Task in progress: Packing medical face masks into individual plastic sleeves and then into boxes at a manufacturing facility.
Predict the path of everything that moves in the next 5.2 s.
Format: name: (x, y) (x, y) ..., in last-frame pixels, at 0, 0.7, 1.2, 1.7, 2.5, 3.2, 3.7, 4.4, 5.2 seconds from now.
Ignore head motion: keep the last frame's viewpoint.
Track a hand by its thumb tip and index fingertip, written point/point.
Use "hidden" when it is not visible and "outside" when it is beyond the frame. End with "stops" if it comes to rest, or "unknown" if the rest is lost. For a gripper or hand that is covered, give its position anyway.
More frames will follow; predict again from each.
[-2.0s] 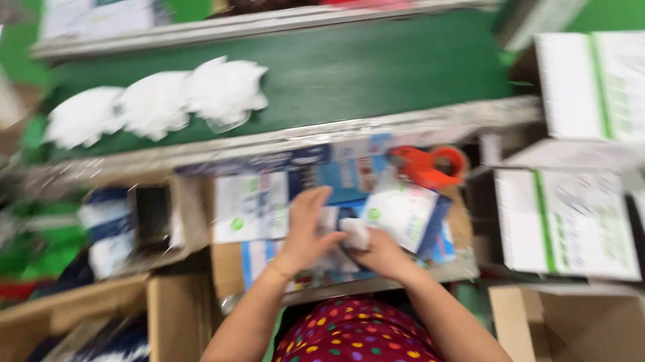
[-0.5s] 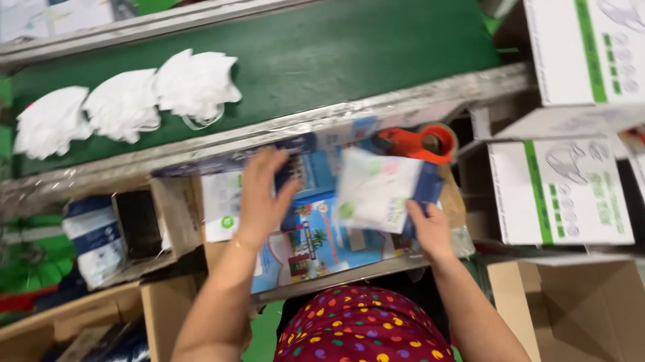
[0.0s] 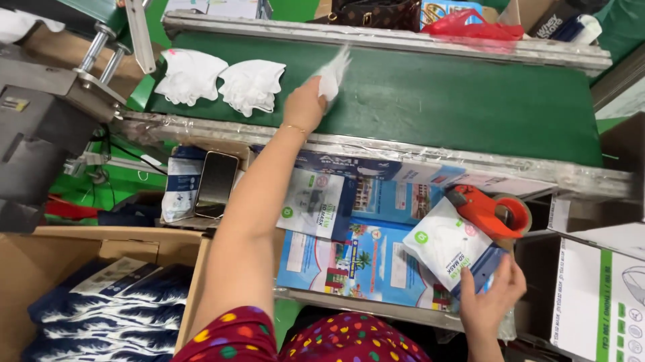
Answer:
stack of white masks: (334, 76) (378, 259) (373, 259) (389, 275) (404, 237) hidden hidden hidden hidden
stack of white masks: (251, 85) (251, 85) (251, 85) (251, 85) (251, 85) (251, 85) (251, 85) (324, 84) (365, 248)
white and navy mask sleeve: (456, 247) (406, 241) stops
white and navy mask sleeve: (316, 204) (316, 204) (316, 204) (304, 196) (364, 217) (372, 274) (382, 284) (459, 244) (450, 233)
left hand: (325, 97)/(319, 87) (362, 274)/(376, 239) (363, 273)/(379, 242) (338, 212)/(338, 200) (378, 251)/(374, 250) (388, 247)/(384, 239) (388, 267)/(388, 261) (316, 108)/(312, 80) (356, 273)/(373, 227)
right hand: (465, 273)/(511, 256) (375, 274)/(390, 245) (367, 270)/(375, 244) (399, 275)/(393, 254) (384, 244)/(396, 234) (378, 279)/(378, 278) (396, 273)/(393, 267) (471, 270)/(518, 267) (360, 268)/(368, 244)

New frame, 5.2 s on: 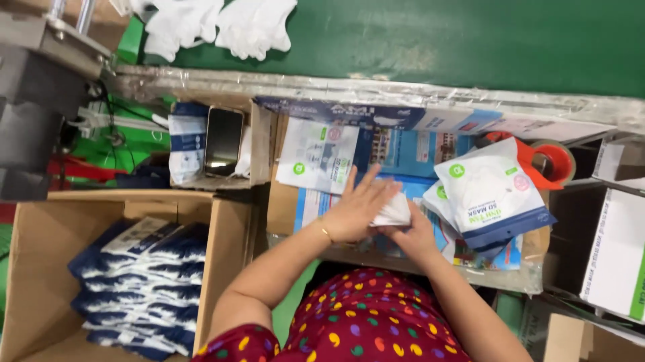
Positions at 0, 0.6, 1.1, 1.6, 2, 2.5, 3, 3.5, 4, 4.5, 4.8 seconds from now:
stack of white masks: (392, 210) (414, 235) (378, 232) (404, 200) hidden hidden hidden hidden hidden hidden hidden
white and navy mask sleeve: (324, 156) (324, 156) (334, 159) (363, 190) (374, 234) (389, 234) (501, 188) (496, 193) (479, 225) hidden hidden
stack of filled mask sleeves: (486, 204) (486, 204) (486, 204) (486, 204) (486, 204) (486, 204) (486, 204) (491, 197) (473, 217) (482, 211) (493, 201)
left hand: (378, 232)/(399, 185) (354, 173)/(352, 157) (358, 163)/(352, 162) (385, 202)/(382, 197) (390, 220)/(384, 206) (402, 221)/(397, 215) (463, 180)/(460, 141) (464, 180)/(439, 158) (430, 228)/(448, 180) (453, 209)/(444, 163) (467, 184)/(453, 149)
right hand: (383, 227)/(391, 202) (432, 227)/(423, 221) (385, 237)/(382, 223) (397, 219)/(394, 209) (399, 238)/(393, 231) (408, 226)/(407, 219) (520, 206)/(518, 203) (504, 209)/(556, 206) (484, 248)/(573, 232) (505, 227)/(510, 216) (513, 225)/(562, 216)

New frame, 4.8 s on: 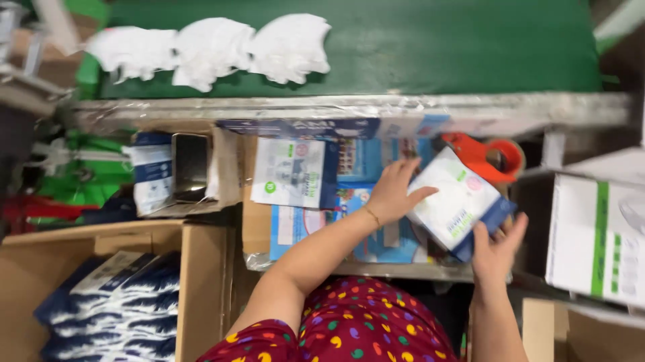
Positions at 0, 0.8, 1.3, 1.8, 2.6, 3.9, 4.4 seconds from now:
stack of white masks: (289, 48) (373, 183) (342, 223) (424, 276) (385, 211) hidden hidden
white and navy mask sleeve: (294, 173) (294, 173) (294, 173) (286, 174) (338, 194) (445, 213) (471, 209)
left hand: (430, 193)/(414, 160) (352, 205)/(357, 184) (348, 230)/(356, 185) (326, 185)/(321, 170) (366, 220)/(359, 216) (416, 204)/(414, 167) (435, 217)/(431, 180)
right hand: (478, 226)/(521, 214) (391, 198)/(403, 168) (355, 235)/(357, 209) (399, 244)/(396, 236) (376, 214)/(380, 200) (458, 226)/(455, 230) (480, 229)/(529, 226)

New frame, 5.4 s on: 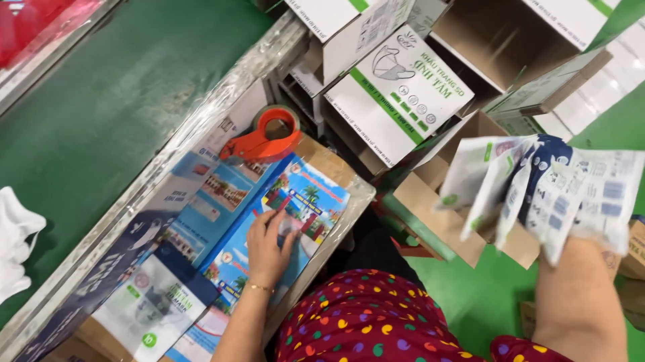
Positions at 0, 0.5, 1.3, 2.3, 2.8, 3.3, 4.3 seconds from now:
stack of white masks: (17, 241) (17, 241) (17, 241) (17, 241) (17, 241) (36, 212) (278, 238)
stack of filled mask sleeves: (539, 193) (442, 187) (449, 169) (462, 178) (456, 164) (446, 174) (396, 224)
left hand: (298, 236)/(282, 211) (298, 237)/(287, 218) (295, 233)/(285, 215) (292, 232)/(282, 214) (283, 235)/(271, 218) (25, 250)/outside (248, 289)/(225, 262)
right hand: (456, 174)/(455, 170) (444, 165)/(447, 158) (428, 184)/(438, 153) (462, 198)/(482, 178) (439, 186)/(448, 173) (381, 231)/(371, 218) (262, 280)/(238, 238)

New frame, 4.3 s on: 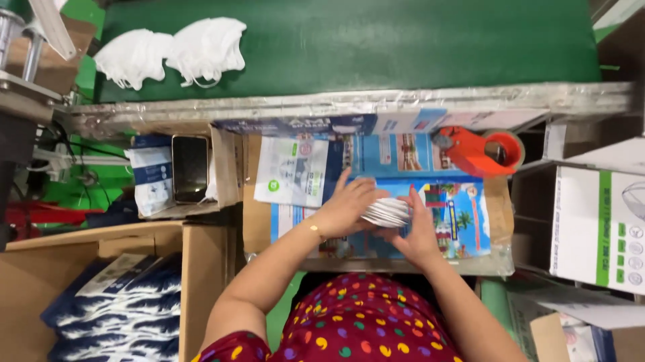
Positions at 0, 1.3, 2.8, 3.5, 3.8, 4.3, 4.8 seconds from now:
stack of white masks: (207, 49) (207, 49) (207, 49) (282, 37) (320, 76) (365, 217) (380, 232)
white and navy mask sleeve: (298, 172) (306, 173) (363, 234) (408, 182) stops
left hand: (374, 227)/(386, 195) (332, 179)/(329, 178) (374, 218)/(369, 214) (293, 66)/(282, 27) (319, 107)/(321, 98) (361, 241)/(366, 190) (338, 201)/(348, 176)
right hand: (385, 232)/(410, 191) (382, 219)/(383, 201) (382, 221)/(380, 213) (422, 210)/(438, 189) (406, 209)/(417, 179) (383, 234)/(382, 210) (406, 247)/(399, 232)

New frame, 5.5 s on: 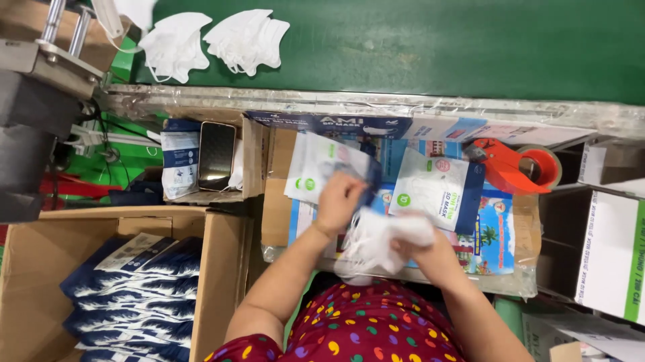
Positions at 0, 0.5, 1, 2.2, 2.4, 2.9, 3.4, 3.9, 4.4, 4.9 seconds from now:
stack of white masks: (385, 239) (417, 210) hidden hidden hidden hidden hidden hidden hidden hidden
stack of white masks: (246, 40) (246, 40) (246, 40) (246, 40) (246, 40) (364, 52) (381, 224) (530, 296) (378, 244) (411, 206)
white and navy mask sleeve: (340, 169) (384, 203) (393, 247) (431, 180) (445, 189) (434, 182) stops
white and navy mask sleeve: (304, 173) (304, 173) (304, 173) (304, 173) (304, 173) (304, 173) (304, 173) (323, 160) (335, 164) (361, 195)
left hand: (361, 183)/(356, 184) (395, 211)/(390, 194) (389, 236)/(383, 225) (367, 181)/(367, 155) (357, 122)/(346, 87) (349, 84)/(352, 72) (365, 237)/(371, 190) (358, 183)/(359, 162) (360, 173)/(354, 174) (387, 213)/(382, 206)
right hand: (396, 241)/(395, 214) (403, 229)/(399, 218) (396, 254)/(398, 252) (460, 190)/(460, 194) (474, 201)/(504, 183) (451, 205)/(469, 183) (385, 241)/(393, 209) (439, 263)/(429, 261) (390, 252)/(388, 238) (401, 223)/(401, 210)

